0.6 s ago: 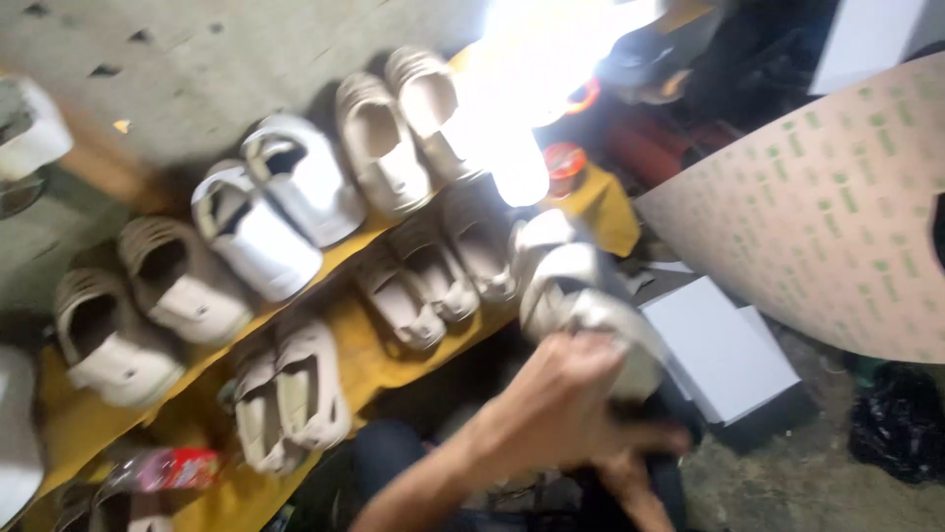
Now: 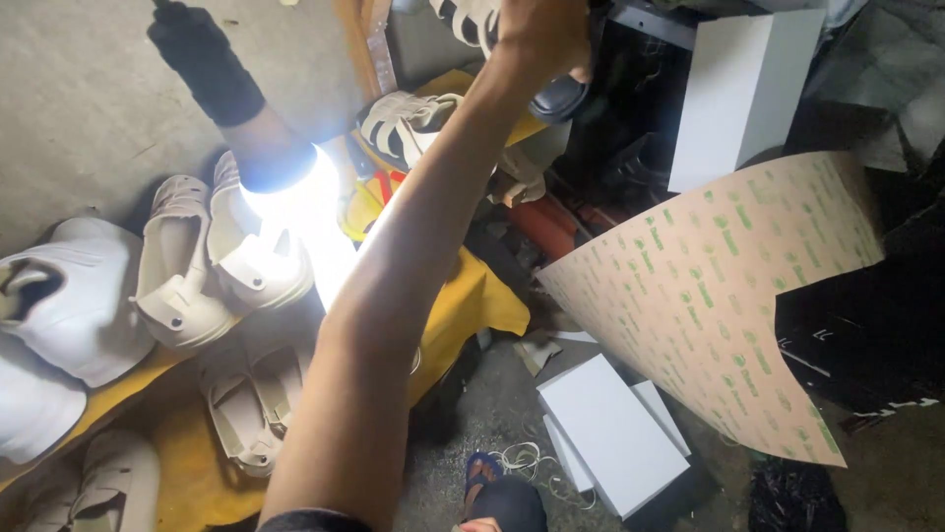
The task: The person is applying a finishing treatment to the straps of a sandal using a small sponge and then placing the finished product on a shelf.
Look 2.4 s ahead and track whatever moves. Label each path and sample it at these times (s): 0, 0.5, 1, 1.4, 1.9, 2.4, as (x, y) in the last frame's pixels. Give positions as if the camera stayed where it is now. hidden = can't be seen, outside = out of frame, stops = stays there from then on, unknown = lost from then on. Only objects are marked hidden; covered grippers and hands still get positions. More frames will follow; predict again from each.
cream strappy sandal: (421, 213) (473, 82) hidden hidden hidden hidden
small beige sponge: hidden hidden outside (207, 493) outside outside

